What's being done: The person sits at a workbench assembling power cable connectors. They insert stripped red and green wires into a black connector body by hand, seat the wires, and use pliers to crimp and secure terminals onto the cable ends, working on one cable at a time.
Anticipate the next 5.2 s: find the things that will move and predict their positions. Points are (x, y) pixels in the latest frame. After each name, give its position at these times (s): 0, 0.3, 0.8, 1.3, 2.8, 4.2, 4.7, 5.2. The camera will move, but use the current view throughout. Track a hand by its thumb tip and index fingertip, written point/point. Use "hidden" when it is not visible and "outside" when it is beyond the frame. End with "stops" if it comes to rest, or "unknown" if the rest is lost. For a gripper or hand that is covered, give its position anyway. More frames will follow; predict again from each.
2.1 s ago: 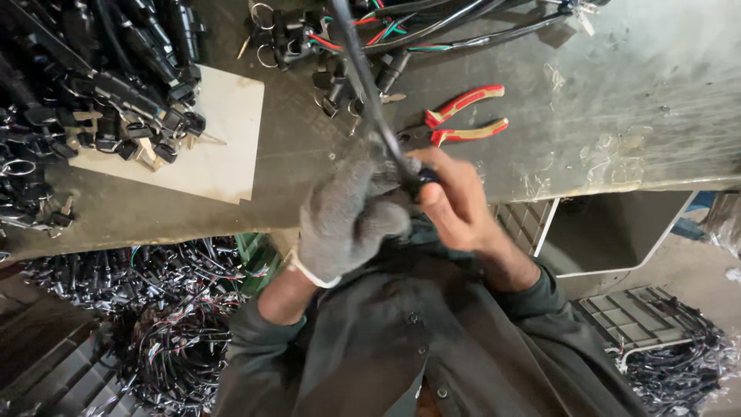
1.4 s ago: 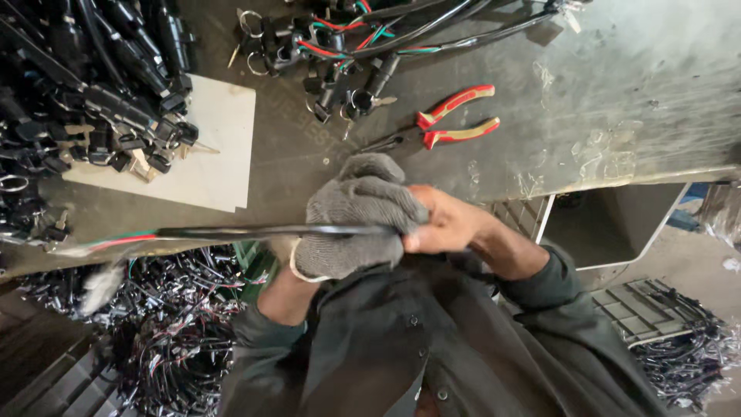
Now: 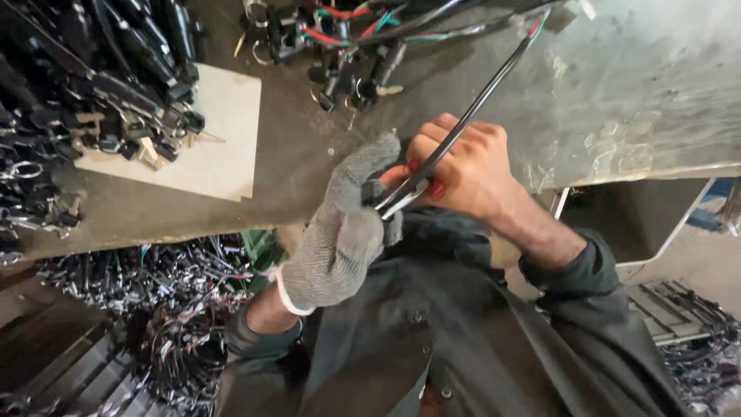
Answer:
red and yellow pliers: (431, 183) (425, 184) (436, 196) (420, 189) (424, 167) (453, 107) stops
black cable with key switch: (452, 133) (427, 106) (452, 113) (443, 102) (436, 140) hidden hidden hidden
black cable with key switch: (382, 38) (382, 38) (382, 38) (382, 38) (382, 38) (322, 197) (500, 253) (533, 211)
left hand: (378, 208)/(384, 152) (406, 234)/(369, 159) (400, 204)/(369, 168) (403, 214)/(374, 149) (375, 222)/(360, 145) (303, 200)/(333, 170) (445, 230)/(431, 189) (434, 258)/(444, 248)
right hand: (388, 175)/(428, 165) (404, 179)/(413, 155) (406, 178)/(436, 170) (396, 189)/(412, 166) (396, 147)/(424, 136) (370, 237)/(368, 217) (474, 291)/(458, 262) outside/(701, 200)

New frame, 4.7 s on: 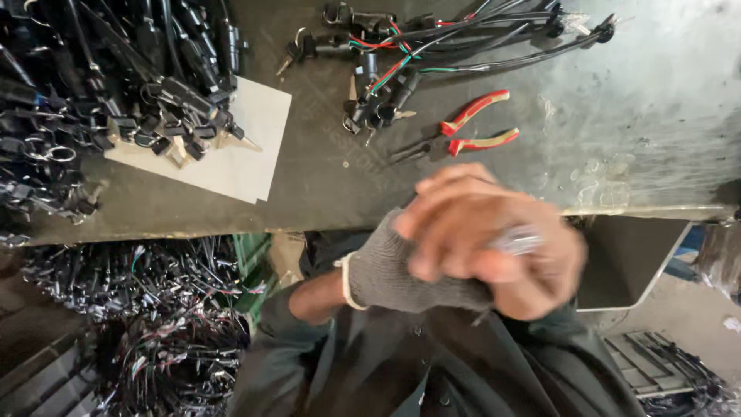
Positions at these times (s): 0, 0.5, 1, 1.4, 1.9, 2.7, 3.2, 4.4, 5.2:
red and yellow pliers: (459, 136) (459, 136) (459, 136) (459, 136) (459, 136) (459, 136) (459, 136) (431, 177) (437, 193)
black cable with key switch: (498, 261) (528, 227) (292, 143) (271, 183) (364, 125) (324, 191) (391, 88) (459, 140) (450, 117)
left hand: (447, 242)/(436, 205) (438, 264)/(446, 258) (392, 193)/(387, 171) (396, 207)/(379, 184) (389, 199)/(379, 178) (406, 247)/(416, 219) (392, 175)/(397, 142) (408, 230)/(393, 157) (393, 209)/(383, 172)
right hand: (484, 267)/(467, 253) outside/(662, 211) (396, 210)/(402, 165) (406, 201)/(400, 172) (405, 195)/(403, 167) (419, 242)/(398, 225) (403, 209)/(419, 153) (407, 180)/(427, 165) (422, 193)/(442, 183)

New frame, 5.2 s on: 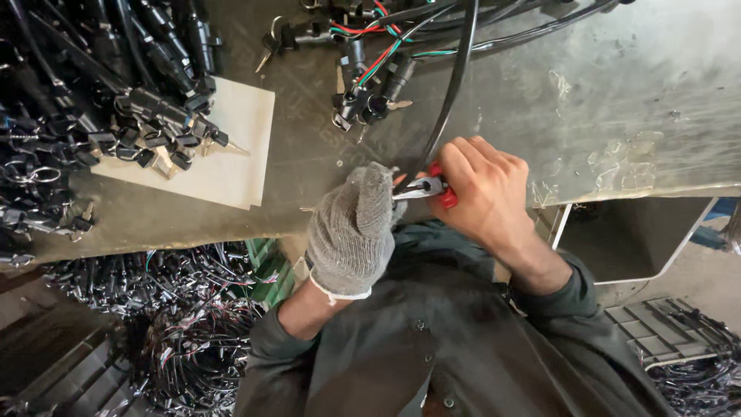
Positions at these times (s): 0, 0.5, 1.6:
red and yellow pliers: (440, 185) (422, 200) (439, 201)
black cable with key switch: (452, 98) (453, 96) (480, 192)
left hand: (394, 205)/(379, 170) (381, 193)/(369, 153) (410, 254)/(409, 177)
right hand: (425, 184)/(445, 174) (399, 202)/(414, 172) (388, 193)/(420, 176)

